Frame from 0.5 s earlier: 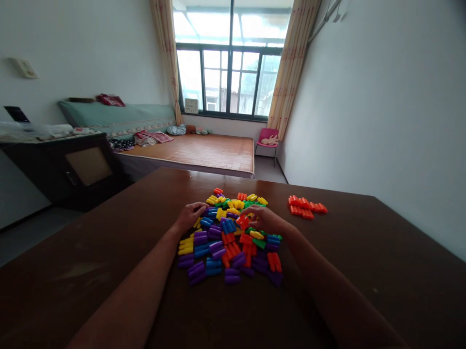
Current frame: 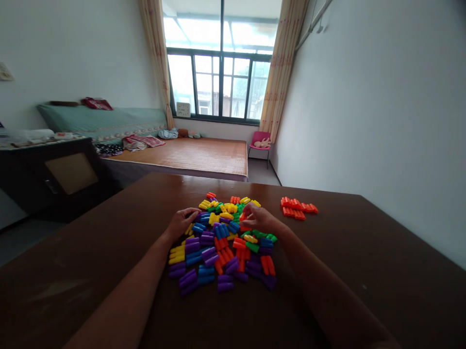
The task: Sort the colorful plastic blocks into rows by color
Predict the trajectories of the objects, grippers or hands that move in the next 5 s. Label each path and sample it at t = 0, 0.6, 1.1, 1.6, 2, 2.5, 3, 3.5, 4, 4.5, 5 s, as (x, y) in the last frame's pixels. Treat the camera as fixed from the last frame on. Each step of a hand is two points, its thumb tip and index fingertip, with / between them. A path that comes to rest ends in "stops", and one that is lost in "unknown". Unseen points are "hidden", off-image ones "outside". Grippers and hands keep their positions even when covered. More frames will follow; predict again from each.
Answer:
orange plastic block: (244, 216) (308, 203) (304, 206) stops
yellow plastic block: (246, 219) (246, 219) (246, 219) (244, 217) (243, 215) (265, 209) (293, 227) stops
left hand: (200, 213)/(202, 213) (200, 213)/(202, 213) (200, 213)/(202, 214) (200, 213)/(203, 214) (196, 209)/(199, 208) (183, 212)/(184, 210) (183, 223)/(186, 220) stops
right hand: (243, 224)/(245, 214) (308, 206)/(306, 200) (304, 203)/(301, 195) (235, 234)/(234, 226) (237, 209)/(235, 209) (269, 210)/(268, 210) (295, 225)/(299, 225) (293, 227)/(296, 220) (254, 235)/(253, 231) (241, 220)/(237, 212) (255, 207)/(255, 202)

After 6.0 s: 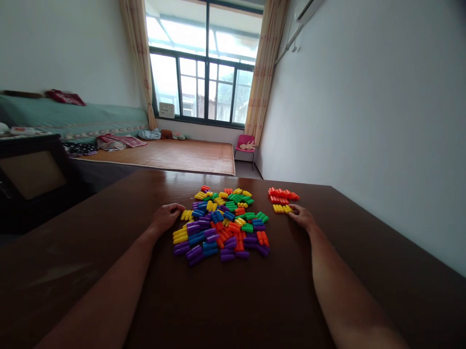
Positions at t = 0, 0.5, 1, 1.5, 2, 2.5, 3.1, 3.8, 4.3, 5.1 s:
yellow plastic block: (238, 192) (238, 192) (237, 192) (294, 198) (287, 206) stops
yellow plastic block: (247, 194) (247, 194) (247, 194) (247, 194) (247, 194) (247, 194) (248, 193) (301, 201) (297, 212) (296, 212)
right hand: (290, 214)/(288, 207) (262, 201)/(258, 196) (233, 191)/(235, 189) (292, 201)/(294, 195) (290, 210)/(285, 201) (287, 207)/(284, 200) (247, 195)/(248, 194) (302, 195)/(301, 198) (297, 208)/(297, 207) (268, 198)/(264, 194)

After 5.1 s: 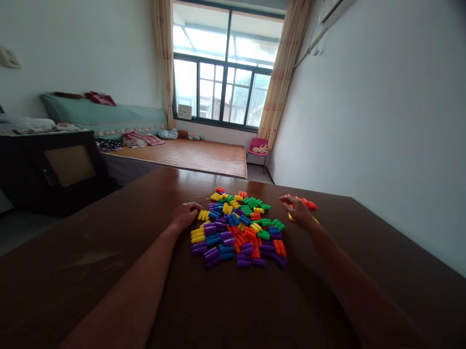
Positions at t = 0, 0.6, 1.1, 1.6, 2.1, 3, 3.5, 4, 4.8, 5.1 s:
yellow plastic block: (238, 199) (246, 191) (325, 206) (314, 215) stops
yellow plastic block: hidden hidden (234, 204) (234, 204) (234, 204) (234, 204) (234, 204) (238, 199) (323, 223) (322, 223)
right hand: (285, 205)/(281, 200) (246, 196)/(246, 192) (322, 208)/(329, 206) (316, 212)/(323, 218) (322, 213)/(323, 215) (316, 208)/(317, 205) (242, 217)/(236, 211) (239, 203)/(241, 197) (325, 228)/(324, 219) (323, 227)/(322, 221)

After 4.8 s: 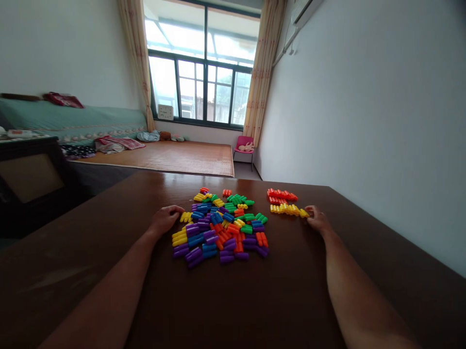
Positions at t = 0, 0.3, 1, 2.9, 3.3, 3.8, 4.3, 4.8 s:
right hand: (305, 217)/(305, 209) (303, 217)/(302, 211) (202, 220)/(196, 217) (271, 202)/(268, 203) (222, 220)/(218, 212) (222, 229)/(218, 218) (239, 206)/(238, 207) (234, 231)/(233, 222)

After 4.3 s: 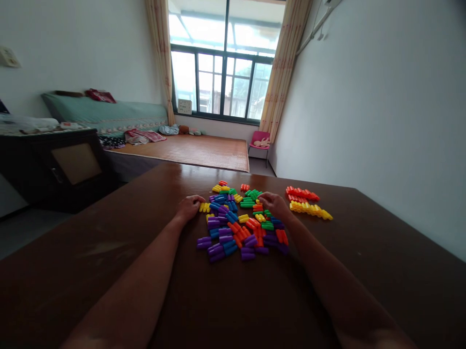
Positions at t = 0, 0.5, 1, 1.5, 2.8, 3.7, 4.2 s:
orange plastic block: (253, 225) (255, 218) (258, 208) (262, 203) (300, 185) hidden hidden
right hand: (258, 200)/(256, 202) (253, 224)/(252, 216) (259, 208)/(258, 207) (256, 213)/(259, 209) (296, 185)/(295, 185) (258, 211)/(256, 205) (262, 216)/(261, 209)

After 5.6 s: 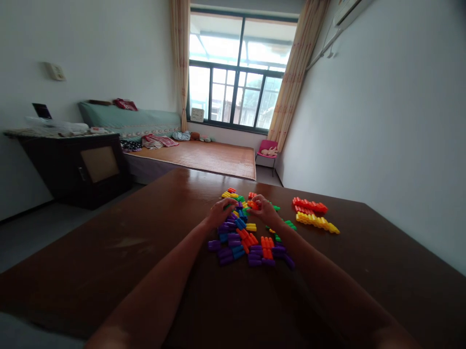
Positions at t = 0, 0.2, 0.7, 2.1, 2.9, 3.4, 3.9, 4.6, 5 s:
orange plastic block: (254, 205) (277, 203) (283, 206) hidden hidden hidden hidden hidden hidden
orange plastic block: (292, 247) (292, 247) (292, 247) (292, 246) (318, 208) (306, 205) hidden hidden hidden
orange plastic block: (253, 195) (253, 195) (253, 195) (253, 195) (253, 195) (253, 195) (250, 196) (322, 204) (321, 207)
left hand: (236, 208)/(238, 204) (232, 205)/(235, 203) (227, 208)/(229, 208) stops
right hand: (247, 210)/(251, 205) (271, 204)/(274, 202) (280, 209)/(277, 210) (300, 240)/(293, 233) (315, 207)/(321, 213) (300, 201)/(302, 201) (251, 198)/(248, 196) (326, 203)/(329, 206) (328, 208)/(329, 212)

